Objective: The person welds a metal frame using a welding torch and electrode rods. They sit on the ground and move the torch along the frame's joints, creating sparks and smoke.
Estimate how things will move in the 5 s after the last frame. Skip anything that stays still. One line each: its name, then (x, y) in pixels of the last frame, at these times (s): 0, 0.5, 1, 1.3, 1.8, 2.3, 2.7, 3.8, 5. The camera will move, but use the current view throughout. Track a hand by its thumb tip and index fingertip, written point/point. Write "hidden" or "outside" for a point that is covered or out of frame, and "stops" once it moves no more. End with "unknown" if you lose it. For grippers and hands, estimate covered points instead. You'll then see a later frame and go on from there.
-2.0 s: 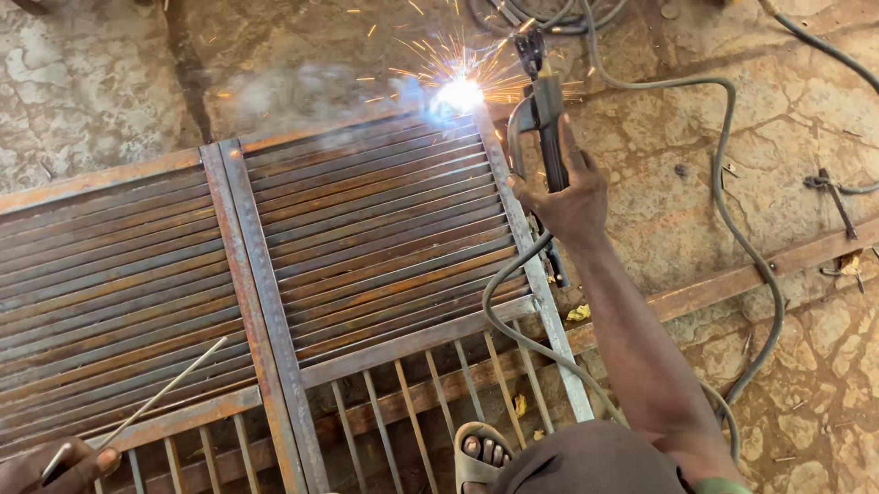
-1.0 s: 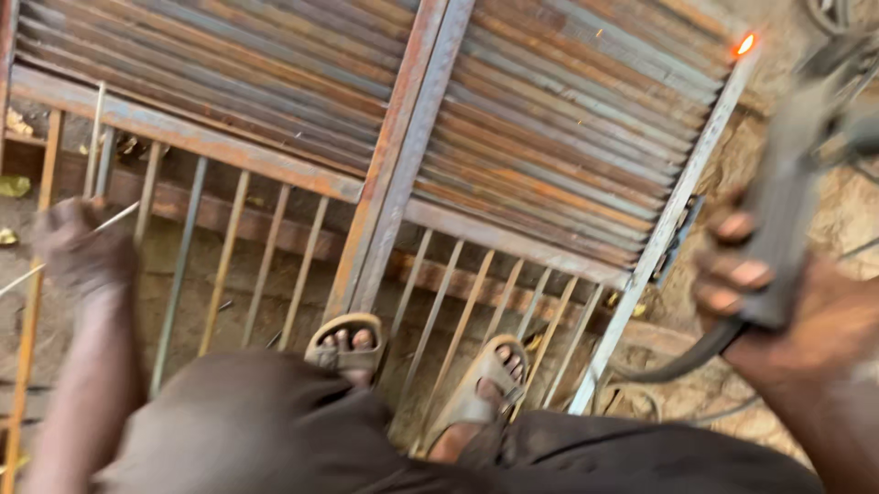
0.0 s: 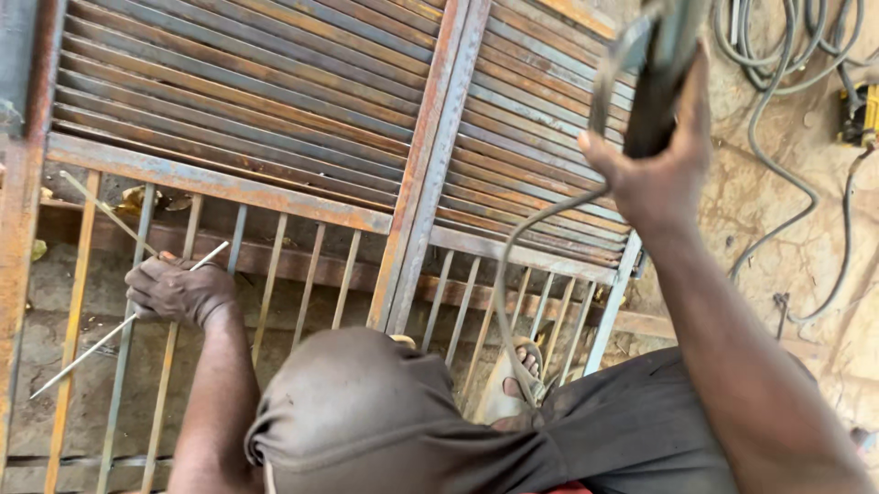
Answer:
black welding electrode holder: (662, 75) (554, 3) outside outside outside outside outside outside outside
left hand: (153, 242)/(155, 253) (151, 247)/(145, 260) (136, 244)/(135, 261) (142, 248)/(142, 266) (143, 249)/(142, 268) stops
right hand: (582, 148)/(699, 61) (496, 90)/(577, 1) (502, 84)/outside (509, 86)/outside (515, 89)/(589, 1) (512, 85)/outside (514, 86)/outside (518, 85)/outside (523, 83)/outside

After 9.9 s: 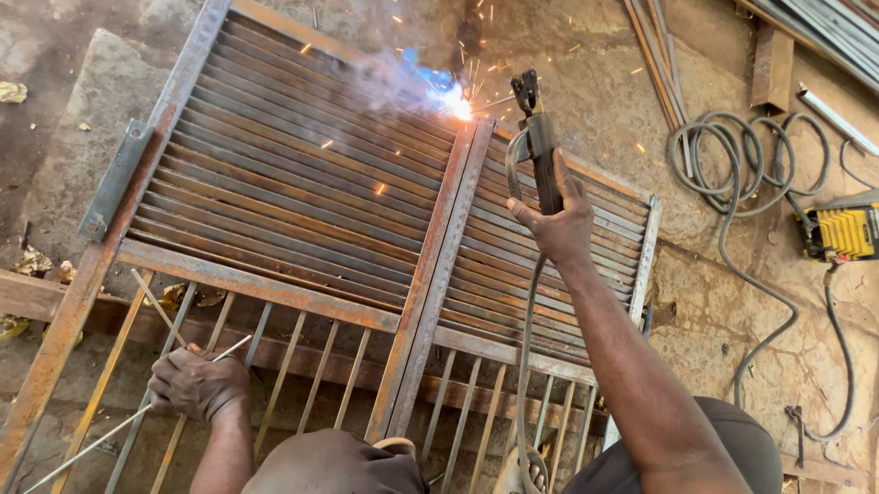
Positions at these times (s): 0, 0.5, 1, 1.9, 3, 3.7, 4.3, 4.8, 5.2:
black welding electrode holder: (540, 144) (566, 161) (560, 150) stops
left hand: (186, 328)/(179, 349) (199, 330)/(198, 338) (198, 331)/(194, 343) (192, 333)/(187, 351) stops
right hand: (510, 206)/(559, 149) (528, 203)/(581, 153) stops

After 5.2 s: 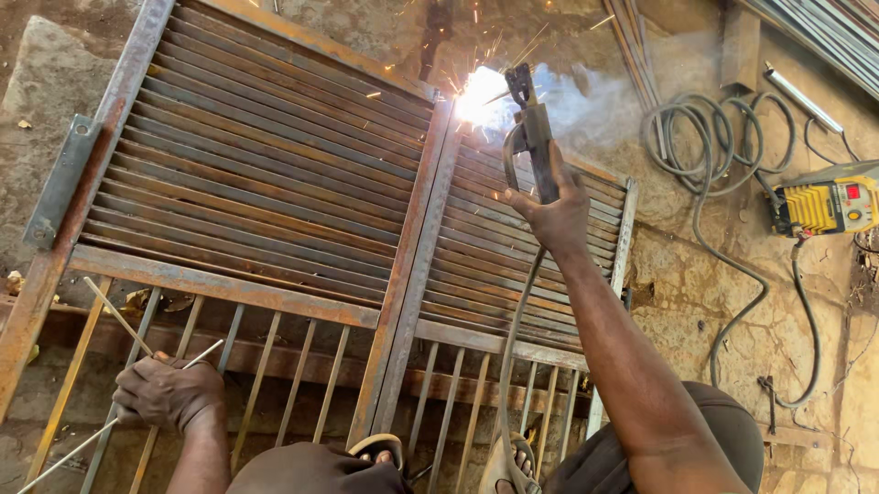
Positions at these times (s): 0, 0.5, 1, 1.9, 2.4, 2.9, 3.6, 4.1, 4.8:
black welding electrode holder: (537, 134) (537, 135) (536, 136) (537, 135) (534, 137) (559, 205) (512, 396) (502, 394) (495, 391)
right hand: (505, 197)/(556, 142) (508, 201)/(554, 143) (507, 198)/(550, 146) (507, 199)/(556, 143) (505, 198)/(554, 142) (532, 255)/(573, 192) (528, 445)/(518, 376) (520, 440)/(509, 373) (514, 437)/(502, 371)

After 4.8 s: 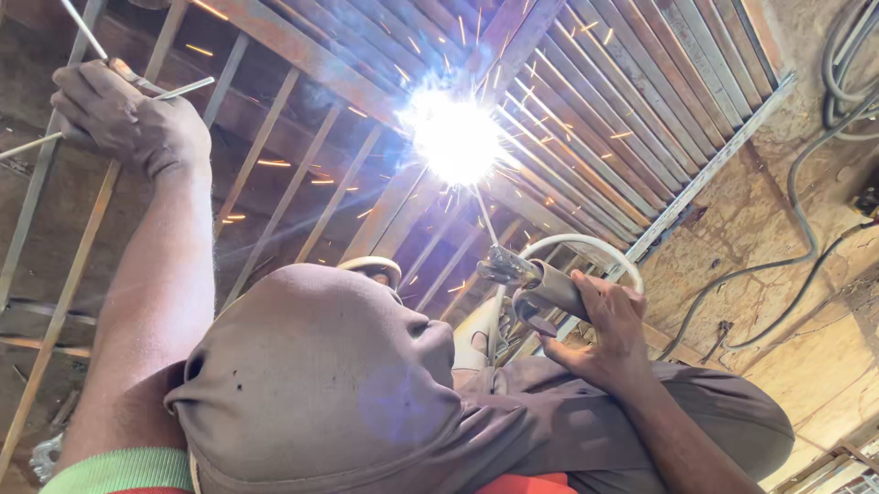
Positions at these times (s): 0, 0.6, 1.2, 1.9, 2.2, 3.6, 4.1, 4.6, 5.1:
black welding electrode holder: (552, 287) (553, 288) (553, 284) (554, 285) (552, 285) (544, 278) (544, 281) (561, 260) (523, 251)
right hand: (547, 338)/(579, 273) (549, 337)/(579, 272) (547, 335)/(578, 268) (546, 339)/(575, 269) (546, 339)/(575, 269) (541, 337)/(568, 266) (541, 337)/(567, 263) (533, 319)/(584, 249) (517, 312)/(545, 238)

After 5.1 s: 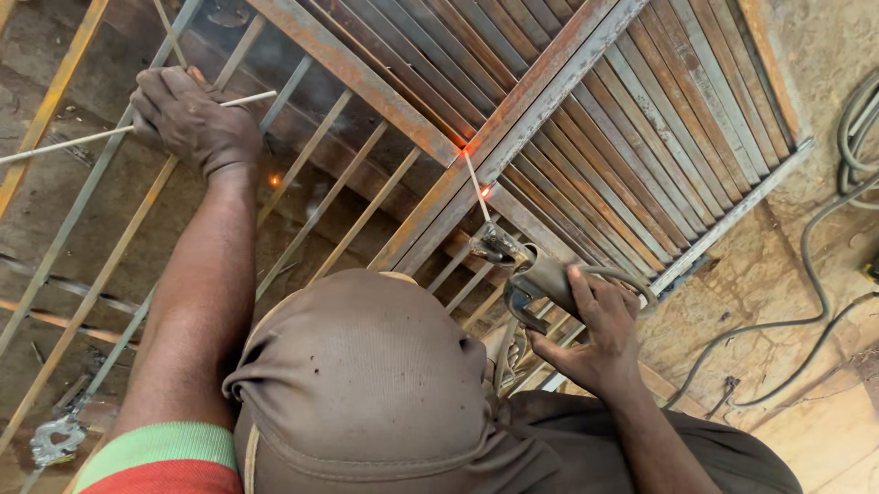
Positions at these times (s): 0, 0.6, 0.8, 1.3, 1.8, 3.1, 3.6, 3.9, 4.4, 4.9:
black welding electrode holder: (549, 279) (546, 276) (545, 276) (544, 275) (549, 270) (554, 268) stops
right hand: (537, 337)/(573, 268) (533, 335)/(570, 264) (532, 335)/(568, 265) (533, 333)/(568, 263) (535, 334)/(573, 261) (530, 332)/(576, 253) (528, 331)/(576, 250) stops

